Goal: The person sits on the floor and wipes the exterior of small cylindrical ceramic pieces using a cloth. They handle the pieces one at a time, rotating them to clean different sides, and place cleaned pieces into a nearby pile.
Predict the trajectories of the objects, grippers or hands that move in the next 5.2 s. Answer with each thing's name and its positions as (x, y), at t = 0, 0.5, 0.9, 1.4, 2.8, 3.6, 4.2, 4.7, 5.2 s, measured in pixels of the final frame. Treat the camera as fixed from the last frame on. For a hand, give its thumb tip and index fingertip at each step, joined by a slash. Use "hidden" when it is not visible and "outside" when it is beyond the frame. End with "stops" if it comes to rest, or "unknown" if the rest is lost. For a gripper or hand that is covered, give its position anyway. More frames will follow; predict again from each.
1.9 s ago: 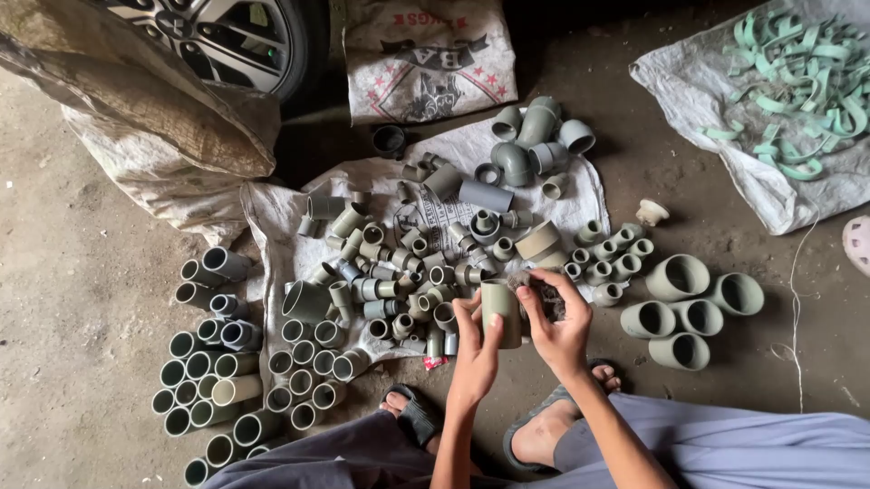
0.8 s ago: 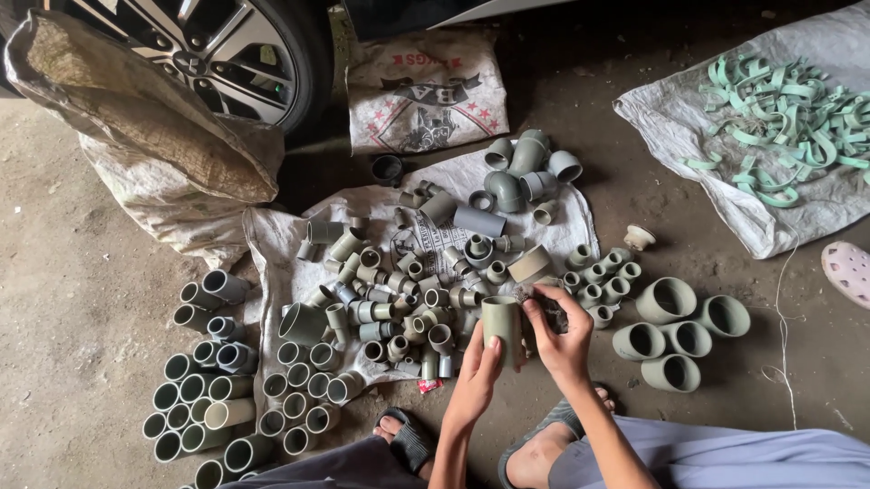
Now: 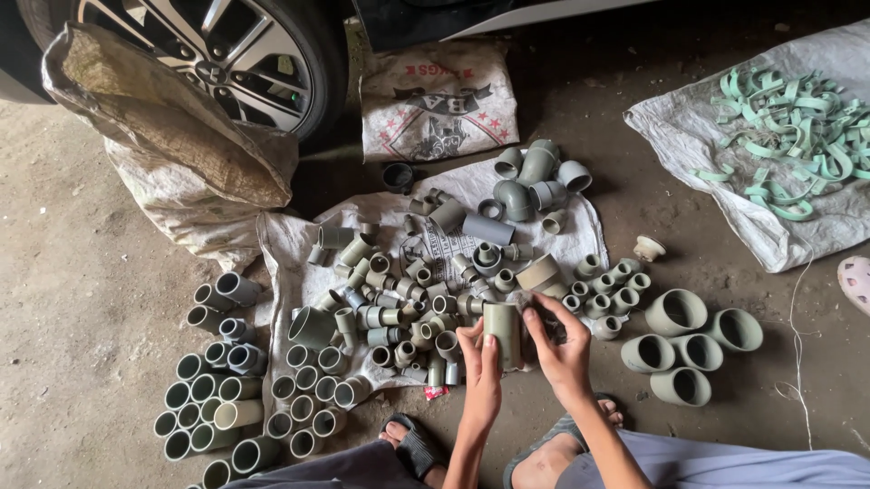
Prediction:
olive-green cylindrical pipe coupling: (502, 336) (472, 324) (503, 324) (507, 325) (503, 322) (503, 334) (516, 329) (527, 329) (530, 333)
dirty grey wiping cloth: (542, 321) (515, 345) (540, 321) (550, 319) (540, 335) (546, 327) (554, 322) (563, 317) (563, 316)
left hand: (488, 339)/(488, 336) (468, 333)/(468, 333) (517, 341)/(498, 310) (513, 344)/(502, 308) (515, 342)/(489, 303) (500, 343)/(494, 331) (533, 349)/(497, 304) (535, 356)/(511, 311) (532, 354)/(515, 306)
right hand: (529, 314)/(531, 295) (497, 347)/(492, 329) (527, 311)/(530, 294) (537, 309)/(539, 295) (522, 327)/(519, 315) (528, 320)/(528, 307) (539, 311)/(542, 298) (550, 305)/(554, 293) (553, 306)/(555, 291)

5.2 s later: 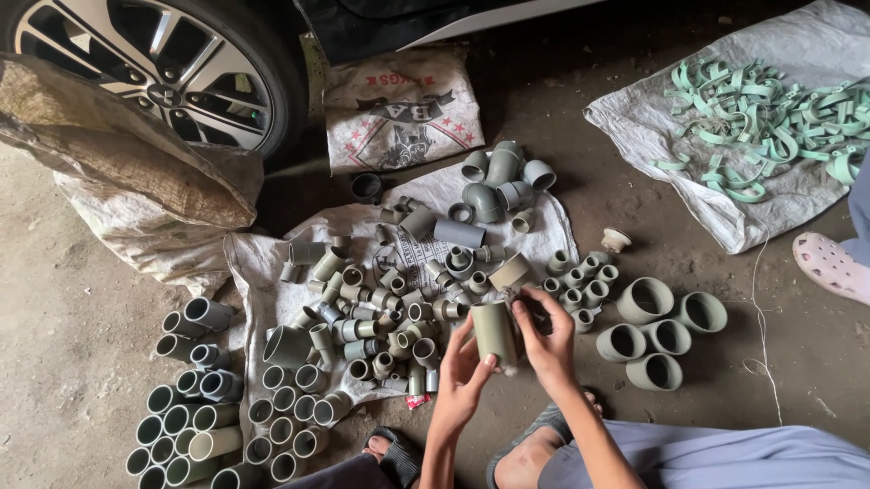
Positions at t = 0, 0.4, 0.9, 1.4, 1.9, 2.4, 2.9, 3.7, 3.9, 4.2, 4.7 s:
olive-green cylindrical pipe coupling: (493, 336) (462, 324) (482, 332) (465, 324) (483, 325) (477, 320) (466, 314) (483, 329) (459, 320) (464, 326) (482, 326)
dirty grey wiping cloth: (527, 315) (508, 334) (516, 320) (504, 337) (518, 323) (514, 329) (509, 327) (520, 322) (507, 336) (515, 330) (523, 327)
left hand: (496, 356)/(478, 309) (469, 343)/(441, 309) (498, 355)/(448, 315) (458, 339)/(459, 325) (470, 341)/(473, 322) (478, 347)/(469, 311) (465, 336)/(451, 307) (498, 349)/(490, 320) (470, 340)/(451, 309) (484, 341)/(449, 314) (494, 348)/(468, 317)
right hand: (516, 306)/(519, 291) (485, 341)/(484, 330) (508, 311)/(505, 295) (479, 337)/(481, 321) (502, 316)/(517, 285) (504, 319)/(501, 307) (496, 321)/(496, 307) (508, 316)/(509, 301) (491, 337)/(488, 322) (503, 324)/(501, 307) (503, 318)/(503, 302)

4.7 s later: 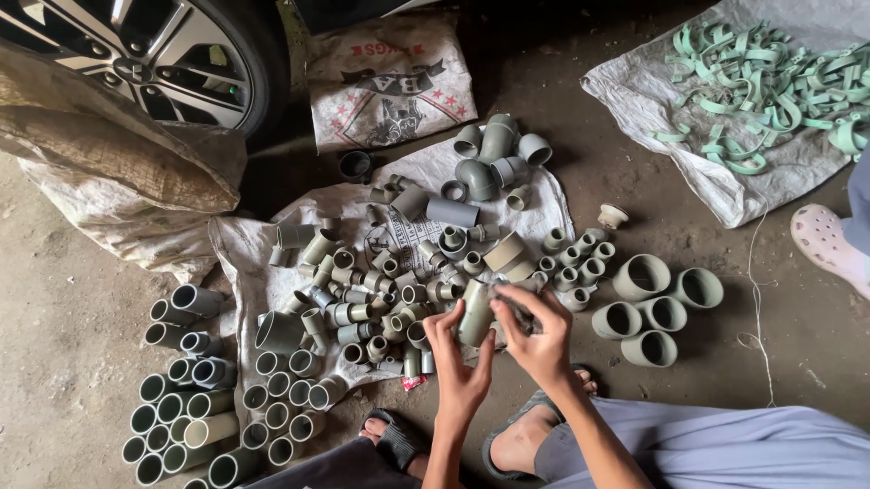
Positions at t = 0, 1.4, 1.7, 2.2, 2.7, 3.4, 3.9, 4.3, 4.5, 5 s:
olive-green cylindrical pipe coupling: (476, 312) (477, 313) (481, 309) (481, 314) (460, 309) (453, 307) (460, 309) (456, 305) (458, 302) (467, 300)
dirty grey wiping cloth: (518, 314) (517, 327) (517, 314) (522, 310) (511, 318) (499, 322) (504, 321) (520, 312) (517, 313) (512, 313)
left hand: (489, 335)/(461, 303) (462, 325)/(489, 314) (490, 328)/(492, 313) (476, 329)/(491, 304) (461, 324)/(463, 302) (448, 321)/(456, 301) (457, 324)/(465, 304) (445, 322)/(462, 300) (453, 321)/(451, 292) (476, 326)/(453, 294)
right hand: (498, 305)/(498, 288) (494, 324)/(491, 313) (498, 309)/(498, 294) (506, 302)/(506, 289) (496, 308)/(497, 292) (478, 320)/(475, 309) (483, 318)/(480, 306) (511, 301)/(511, 286) (505, 301)/(505, 287) (497, 304)/(497, 290)

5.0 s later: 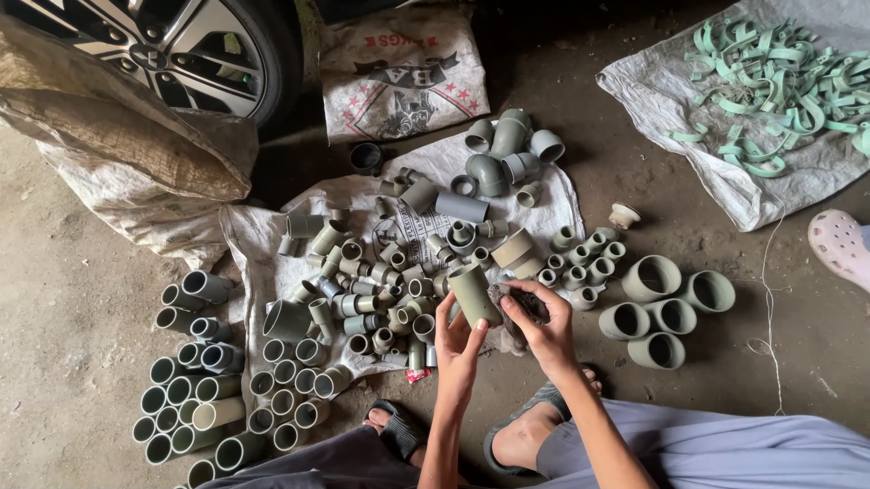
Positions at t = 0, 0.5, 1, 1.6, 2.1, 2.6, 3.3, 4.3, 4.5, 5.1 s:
olive-green cylindrical pipe coupling: (474, 296) (462, 295) (465, 299) (465, 295) (465, 308) (475, 315) (469, 305) (476, 308) (484, 309) (486, 311)
left hand: (483, 322)/(461, 289) (468, 318)/(446, 288) (462, 321)/(456, 289) (468, 320)/(455, 289) (466, 323)/(465, 299) (466, 323)/(474, 294) (473, 322)/(456, 291) (477, 321)/(461, 288) (487, 325)/(468, 288) (488, 323)/(473, 289)
right hand: (505, 301)/(505, 287) (489, 315)/(488, 302) (492, 312)/(490, 300) (493, 305)/(495, 290) (491, 308)/(489, 292) (506, 309)/(498, 298) (487, 318)/(485, 304) (499, 311)/(498, 301) (499, 305)/(499, 298) (514, 292)/(514, 286)

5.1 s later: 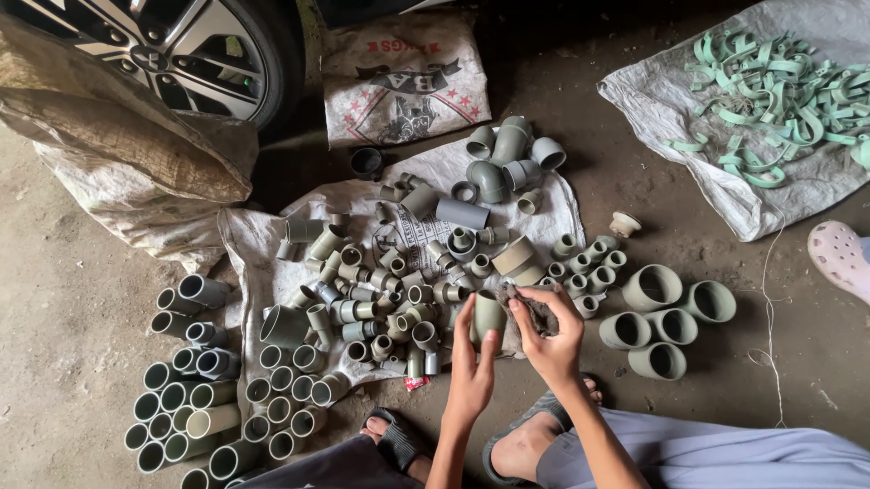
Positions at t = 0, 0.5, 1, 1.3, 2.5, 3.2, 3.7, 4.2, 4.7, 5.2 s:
olive-green cylindrical pipe coupling: (488, 319) (490, 318) (488, 323) (467, 315) (465, 318) (464, 312) (493, 321) (485, 316) (468, 308) (473, 308)
dirty grey wiping cloth: (529, 312) (526, 312) (523, 313) (510, 327) (508, 330) (507, 329) (528, 318) (523, 321) (514, 331) (513, 326)
left hand: (490, 332)/(475, 297) (484, 329)/(477, 298) (494, 334)/(482, 303) (466, 325)/(459, 294) (463, 325)/(454, 297) (469, 328)/(457, 315) (487, 336)/(487, 312) (485, 337)/(485, 321) (463, 330)/(462, 308) (479, 329)/(458, 295)
right hand: (517, 301)/(517, 294) (515, 303)/(518, 297) (510, 303)/(512, 294) (493, 321)/(490, 311) (491, 327)/(487, 313) (490, 325)/(487, 312) (522, 305)/(518, 296) (513, 310)/(510, 298) (497, 328)/(491, 316) (495, 323)/(496, 304)

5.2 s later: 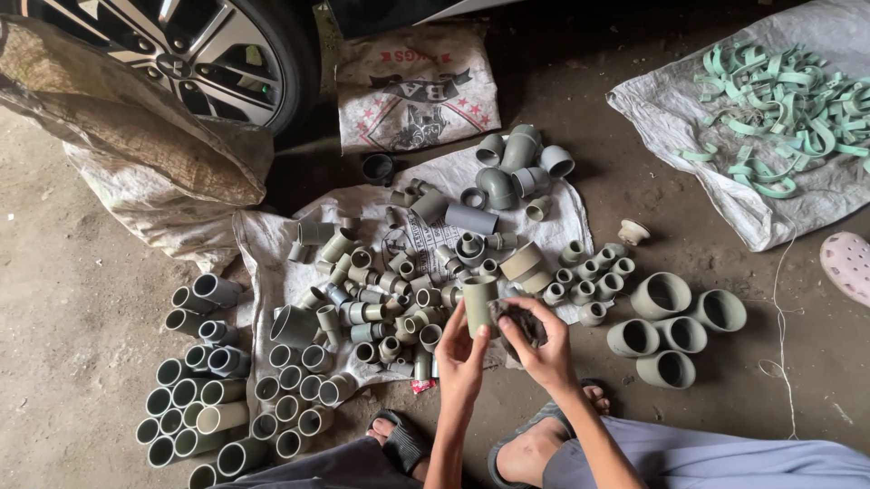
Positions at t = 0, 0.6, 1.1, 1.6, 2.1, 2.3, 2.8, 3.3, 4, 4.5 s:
olive-green cylindrical pipe coupling: (481, 308) (497, 318) (472, 305) (468, 303) (490, 309) (476, 308) (498, 314) (498, 312) (477, 303) (479, 307)
dirty grey wiping cloth: (521, 326) (532, 319) (510, 326) (503, 322) (525, 325) (517, 338) (535, 315) (537, 322) (519, 323) (520, 333)
left hand: (487, 328)/(466, 296) (507, 343)/(493, 316) (469, 325)/(463, 303) (467, 326)/(458, 302) (489, 335)/(476, 303) (469, 327)/(464, 299) (509, 337)/(486, 301) (492, 335)/(481, 300) (474, 326)/(464, 298) (482, 330)/(473, 303)
right hand: (503, 323)/(503, 304) (519, 314)/(521, 298) (493, 328)/(496, 307) (488, 331)/(494, 296) (514, 322)/(515, 312) (499, 332)/(497, 325) (528, 306)/(531, 280) (530, 309)/(525, 308) (503, 323)/(510, 296) (497, 327)/(498, 310)

